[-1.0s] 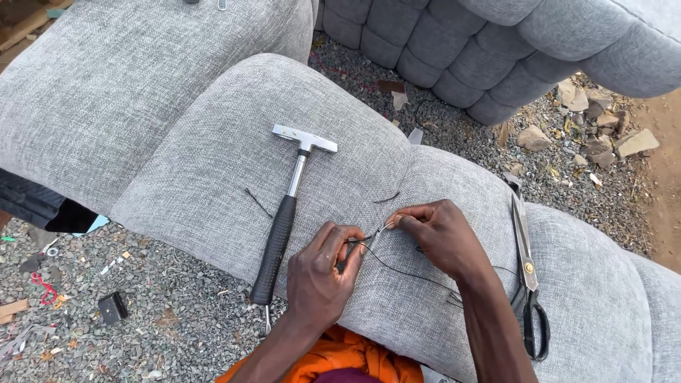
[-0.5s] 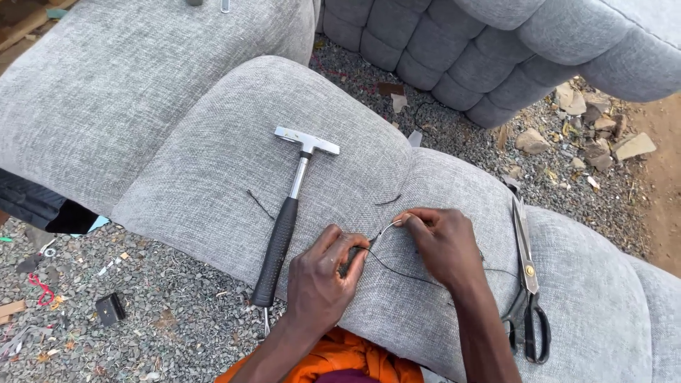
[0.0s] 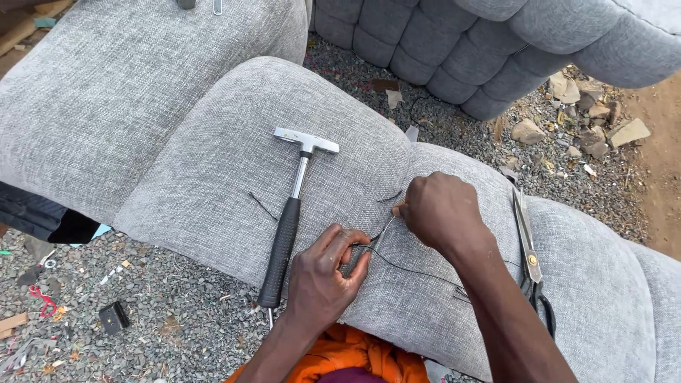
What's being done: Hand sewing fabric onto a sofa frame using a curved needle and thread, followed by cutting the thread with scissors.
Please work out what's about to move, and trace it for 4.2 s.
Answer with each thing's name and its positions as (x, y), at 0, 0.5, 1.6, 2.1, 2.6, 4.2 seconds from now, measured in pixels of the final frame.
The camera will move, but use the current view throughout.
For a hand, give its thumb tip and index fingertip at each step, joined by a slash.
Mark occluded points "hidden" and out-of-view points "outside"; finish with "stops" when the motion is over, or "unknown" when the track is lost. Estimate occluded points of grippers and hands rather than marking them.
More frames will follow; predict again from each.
curved metal needle: (386, 227) (377, 253) (378, 246) (372, 248) (361, 283) hidden
long black thread: (410, 270) (411, 275) (399, 260) (393, 280) (389, 293) (398, 316)
left hand: (359, 255)/(364, 239) (357, 261)/(364, 252) (356, 294)/(378, 280) (362, 269)/(368, 267) (329, 260)/(339, 289) (410, 371)/outside
right hand: (397, 209)/(417, 220) (379, 232)/(391, 240) (393, 218)/(395, 222) (383, 221)/(387, 227) (405, 236)/(400, 235) (625, 313)/(627, 294)

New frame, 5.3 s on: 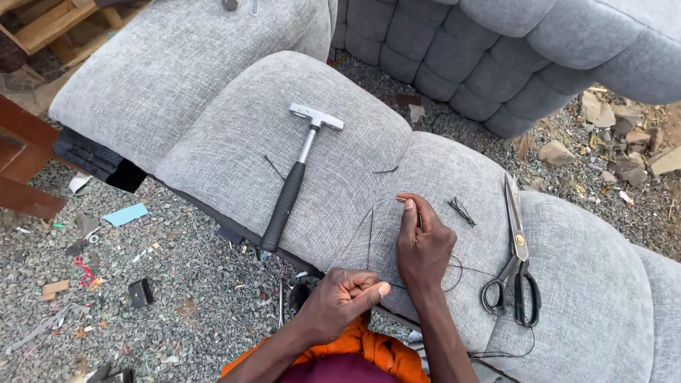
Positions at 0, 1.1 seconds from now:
right hand: (408, 203)/(401, 193) (390, 190)/(383, 193)

